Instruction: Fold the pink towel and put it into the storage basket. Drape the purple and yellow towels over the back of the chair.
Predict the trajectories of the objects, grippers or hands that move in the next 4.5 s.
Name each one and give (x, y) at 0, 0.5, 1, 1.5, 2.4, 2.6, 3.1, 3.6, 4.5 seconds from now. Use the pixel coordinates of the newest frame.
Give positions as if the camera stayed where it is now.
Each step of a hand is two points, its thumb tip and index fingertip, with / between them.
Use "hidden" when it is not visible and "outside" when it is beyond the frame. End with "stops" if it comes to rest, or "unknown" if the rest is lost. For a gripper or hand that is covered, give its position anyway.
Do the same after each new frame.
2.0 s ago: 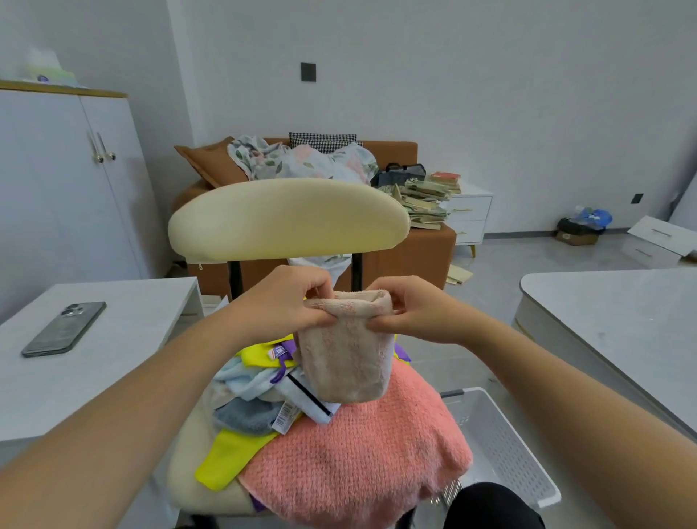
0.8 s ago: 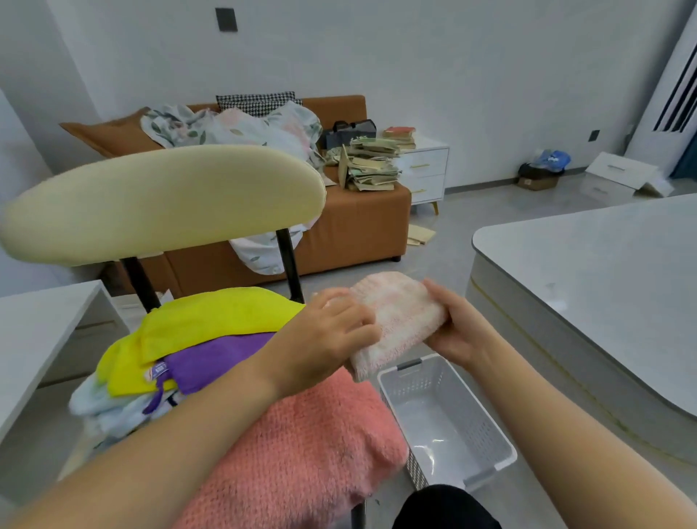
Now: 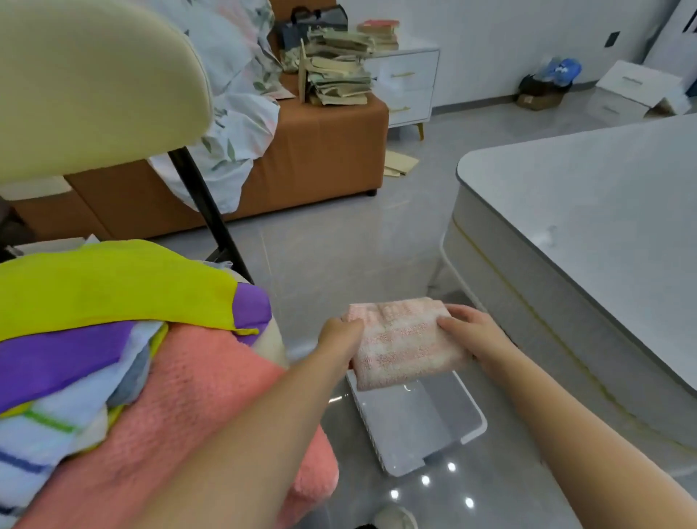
pale pink striped towel: (403, 341) (414, 413) (402, 444) (395, 449) (344, 482) hidden hidden hidden hidden
yellow towel: (114, 288) (114, 288) (114, 288) (114, 288) (114, 288) (148, 266) (148, 279) (145, 250) (134, 121)
left hand: (362, 329)/(368, 328) (380, 403)/(380, 394) (371, 429)/(367, 425) (375, 455)/(376, 441) (201, 319)/(221, 302) outside/(39, 332) outside outside outside
right hand: (439, 319)/(434, 308) (438, 387)/(428, 368) (419, 412)/(412, 403) (418, 433)/(404, 417) (278, 322)/(258, 307) (140, 334)/(128, 312) (122, 309)/(133, 308) (90, 213)/(97, 226) outside

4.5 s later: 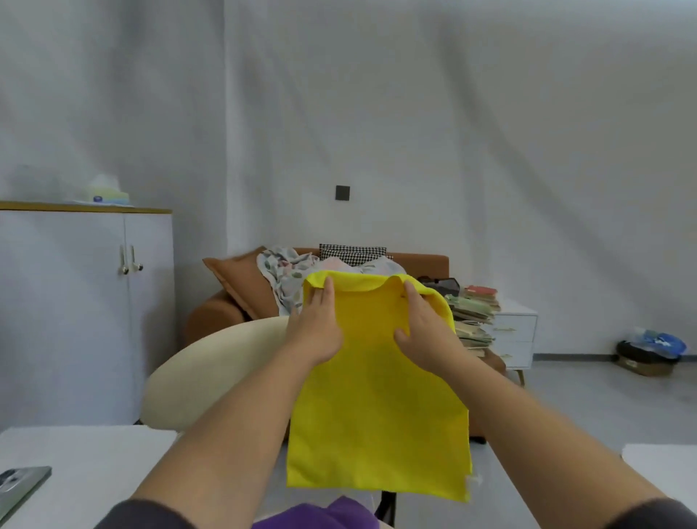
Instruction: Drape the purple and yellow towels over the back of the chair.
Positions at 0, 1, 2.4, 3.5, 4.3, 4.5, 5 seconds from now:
yellow towel: (376, 387) (378, 392) (414, 415) stops
purple towel: (321, 516) (321, 516) outside hidden (231, 522) (231, 389) (238, 388)
left hand: (333, 322)/(328, 272) (343, 414)/(339, 387) outside (255, 399)/(227, 375) (235, 284)/(249, 260) (237, 306)/(241, 258) (257, 317)/(242, 313)
right hand: (396, 327)/(408, 278) (367, 389)/(370, 350) outside (396, 397)/(407, 398) (344, 284)/(314, 278) (301, 278)/(286, 263) (278, 318)/(279, 289)

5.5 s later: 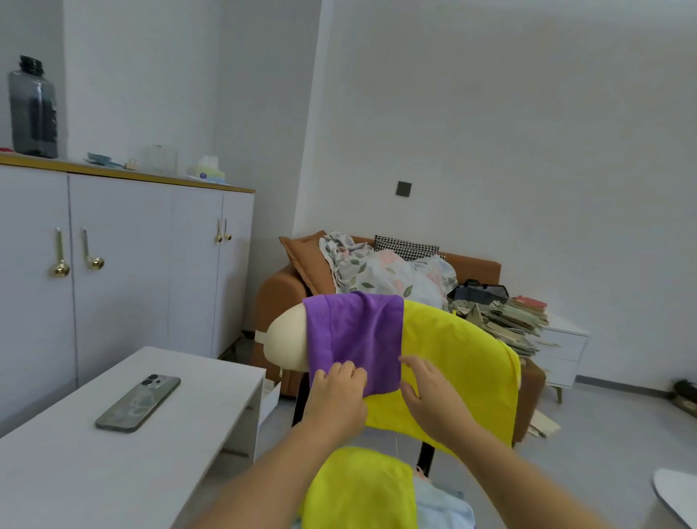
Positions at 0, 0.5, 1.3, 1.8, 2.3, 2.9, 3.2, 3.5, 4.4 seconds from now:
yellow towel: (359, 491) (369, 520) (383, 468) (399, 438) (404, 440) (416, 424) (435, 437) (449, 415) (463, 389)
left hand: (356, 402)/(360, 390) (354, 519)/(350, 502) (362, 414)/(366, 403) (329, 336)/(335, 344) (358, 330)/(348, 341) (318, 309)/(295, 340) (292, 304)/(301, 317) (327, 296)/(340, 291) (492, 296)/(477, 295)
right hand: (399, 378)/(396, 353) outside/(392, 483) (434, 402)/(428, 415) (440, 365)/(469, 353) (471, 335)/(477, 365) (532, 332)/(528, 357) (571, 324)/(556, 343) (576, 309)/(563, 298) (533, 305)/(519, 304)

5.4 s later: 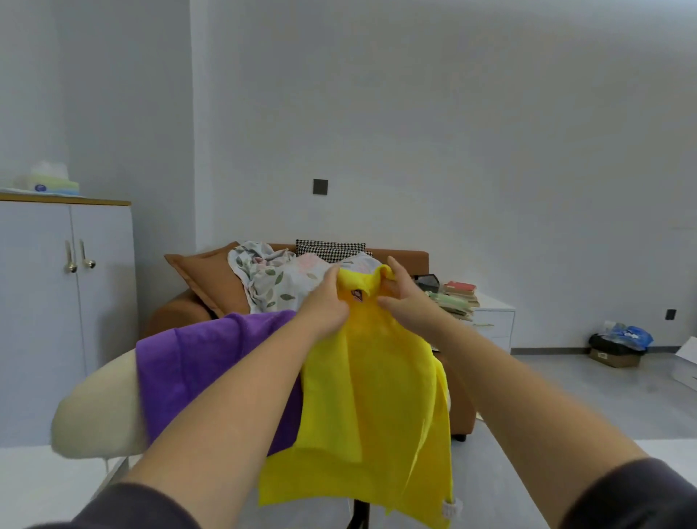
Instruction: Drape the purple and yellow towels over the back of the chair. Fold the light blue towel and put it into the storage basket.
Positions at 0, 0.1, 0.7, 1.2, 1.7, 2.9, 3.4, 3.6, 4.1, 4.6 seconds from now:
yellow towel: (365, 371) (366, 389) (358, 400) (362, 408) stops
light blue striped towel: outside outside outside outside outside outside (310, 469) (327, 435) (316, 319) (326, 255)
left hand: (341, 303)/(337, 268) (346, 325)/(336, 285) (317, 369)/(316, 336) outside outside outside (14, 302)/(22, 336) outside unknown
right hand: (377, 295)/(386, 258) (370, 318)/(376, 285) (362, 349)/(362, 327) outside outside (447, 489)/(436, 499) (576, 296)/(560, 299) (621, 177)/(602, 160) unknown

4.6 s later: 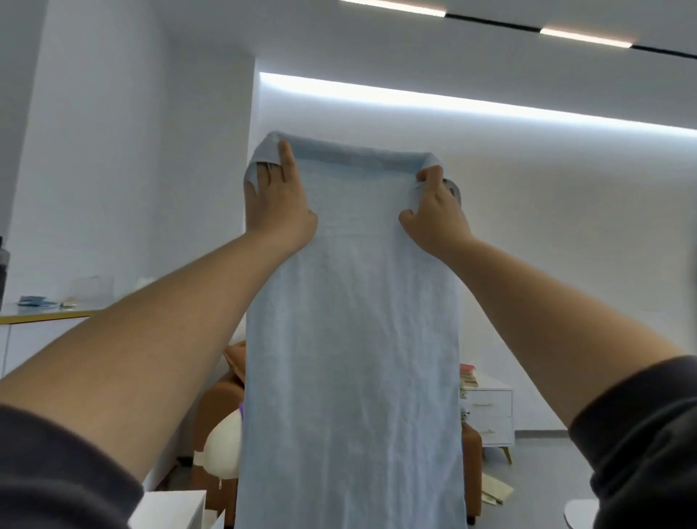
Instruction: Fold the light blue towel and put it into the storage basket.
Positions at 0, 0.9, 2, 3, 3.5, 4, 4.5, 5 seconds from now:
light blue striped towel: (351, 354) (337, 513) outside outside outside outside outside outside
left hand: (304, 207)/(278, 138) (296, 381)/(291, 362) outside outside outside outside outside outside
right hand: (410, 209)/(419, 181) (393, 383)/(395, 373) outside outside outside outside outside outside

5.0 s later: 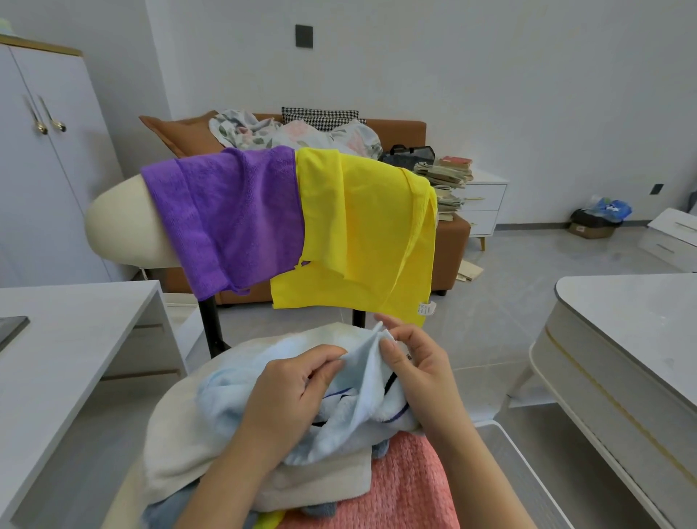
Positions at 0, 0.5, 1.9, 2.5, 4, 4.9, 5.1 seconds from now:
light blue striped towel: (338, 398) (336, 399) (312, 405) (308, 416) (262, 196) (289, 250) (315, 285)
left hand: (343, 360)/(350, 353) (343, 364)/(353, 365) (302, 344)/(297, 344) (307, 354)/(315, 365) outside outside outside
right hand: (378, 341)/(378, 352) (376, 337)/(381, 341) (324, 357)/(322, 365) (317, 361)/(319, 367) outside outside outside

